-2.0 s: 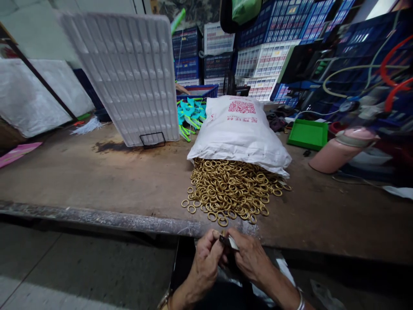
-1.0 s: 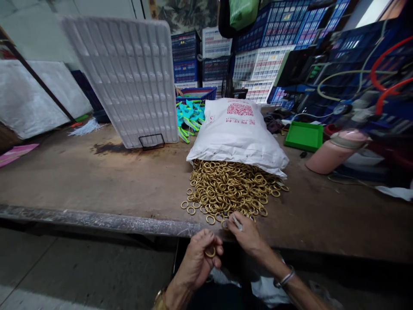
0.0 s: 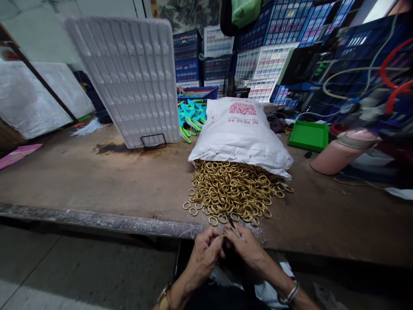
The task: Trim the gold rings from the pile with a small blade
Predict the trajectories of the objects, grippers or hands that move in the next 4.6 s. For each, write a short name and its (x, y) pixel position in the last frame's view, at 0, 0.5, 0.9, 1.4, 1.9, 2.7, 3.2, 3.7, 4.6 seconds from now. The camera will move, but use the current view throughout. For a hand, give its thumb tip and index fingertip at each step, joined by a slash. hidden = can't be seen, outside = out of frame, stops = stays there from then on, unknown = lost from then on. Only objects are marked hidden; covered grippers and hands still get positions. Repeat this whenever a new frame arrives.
small blade with white-wrapped handle: (234, 227) (229, 236) (225, 238) (270, 206) (264, 209) (272, 218) (238, 237) (233, 233) (234, 232)
gold ring: (223, 235) (219, 230) (213, 234) (224, 239) (222, 238) (215, 256) hidden hidden hidden
gold ring: hidden hidden hidden hidden hidden (258, 220) (226, 237) (221, 235) (222, 239)
left hand: (225, 235)/(225, 243) (220, 232)/(219, 240) (221, 234)/(220, 243) (225, 236)/(226, 249) (222, 232)/(221, 232) (221, 234)/(220, 235) (220, 234)/(221, 240) (223, 236)/(220, 247) (221, 239)/(223, 247)
right hand: (224, 228)/(226, 239) (229, 238)/(225, 242) (234, 246)/(223, 240) (264, 208)/(263, 208) (262, 209)/(263, 209) (264, 216)/(258, 211) (229, 234)/(224, 233) (224, 230)/(225, 239) (225, 230)/(228, 246)

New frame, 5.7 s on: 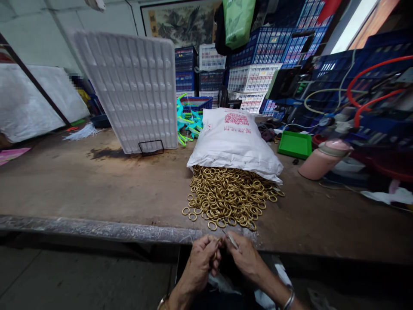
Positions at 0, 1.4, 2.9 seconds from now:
small blade with white-wrapped handle: (231, 240) (222, 248) (233, 232)
gold ring: (219, 242) (209, 247) (221, 250)
left hand: (218, 239)/(221, 248) (213, 245)/(214, 254) (218, 249)/(224, 258)
right hand: (226, 240)/(227, 250) (230, 255)/(219, 251) (222, 234)/(223, 251)

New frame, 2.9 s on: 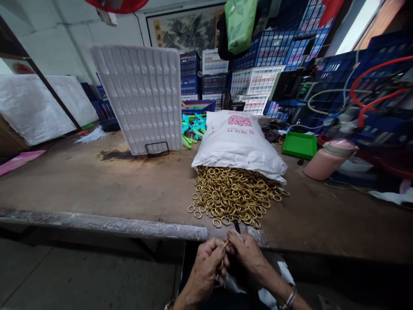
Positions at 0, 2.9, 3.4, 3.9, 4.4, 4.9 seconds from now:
small blade with white-wrapped handle: (237, 228) (244, 221) (246, 223) (249, 221) stops
right hand: (227, 230)/(229, 247) (254, 225)/(245, 221) (255, 226)/(246, 221) (254, 223)/(247, 218) (256, 223)/(248, 220) (256, 226)/(247, 220)

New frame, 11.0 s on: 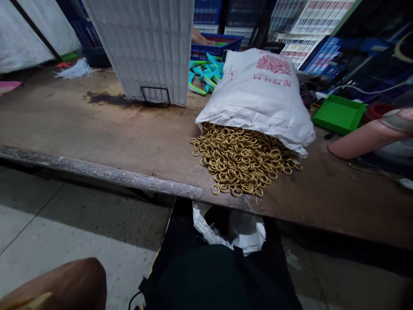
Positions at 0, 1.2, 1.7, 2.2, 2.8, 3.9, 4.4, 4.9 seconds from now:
small blade with white-wrapped handle: hidden hidden hidden (377, 177) (302, 169) (273, 199) (261, 209) (255, 214)
gold ring: hidden hidden hidden hidden hidden (256, 204) (246, 211) (239, 209)

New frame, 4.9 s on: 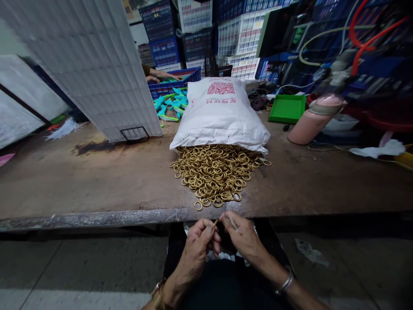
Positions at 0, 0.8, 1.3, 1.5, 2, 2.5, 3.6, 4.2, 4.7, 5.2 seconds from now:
small blade with white-wrapped handle: (232, 222) (226, 217) (198, 208) (198, 206) (208, 207) (211, 206) (206, 220) (243, 194) (233, 200) (214, 211)
gold ring: (216, 222) (217, 244) (180, 227) (180, 230) hidden hidden hidden hidden hidden hidden
gold ring: (199, 205) (199, 205) (199, 208) (200, 209) (200, 212) (201, 214) (198, 218) (200, 224) hidden hidden
left hand: (213, 224)/(216, 232) (212, 240)/(215, 252) (179, 220)/(184, 221) (181, 215)/(182, 222) (199, 209)/(198, 221) (200, 213)/(201, 223) (197, 221)/(199, 230) (199, 218)/(200, 218) (204, 213)/(206, 215) (202, 214)/(204, 223)
right hand: (222, 219)/(221, 226) (231, 222)/(223, 221) (205, 212)/(198, 201) (203, 207)/(201, 202) (203, 210)/(203, 212) (200, 207)/(205, 220) (213, 225)/(204, 223) (241, 195)/(244, 194) (233, 202)/(229, 200) (203, 209)/(208, 219)

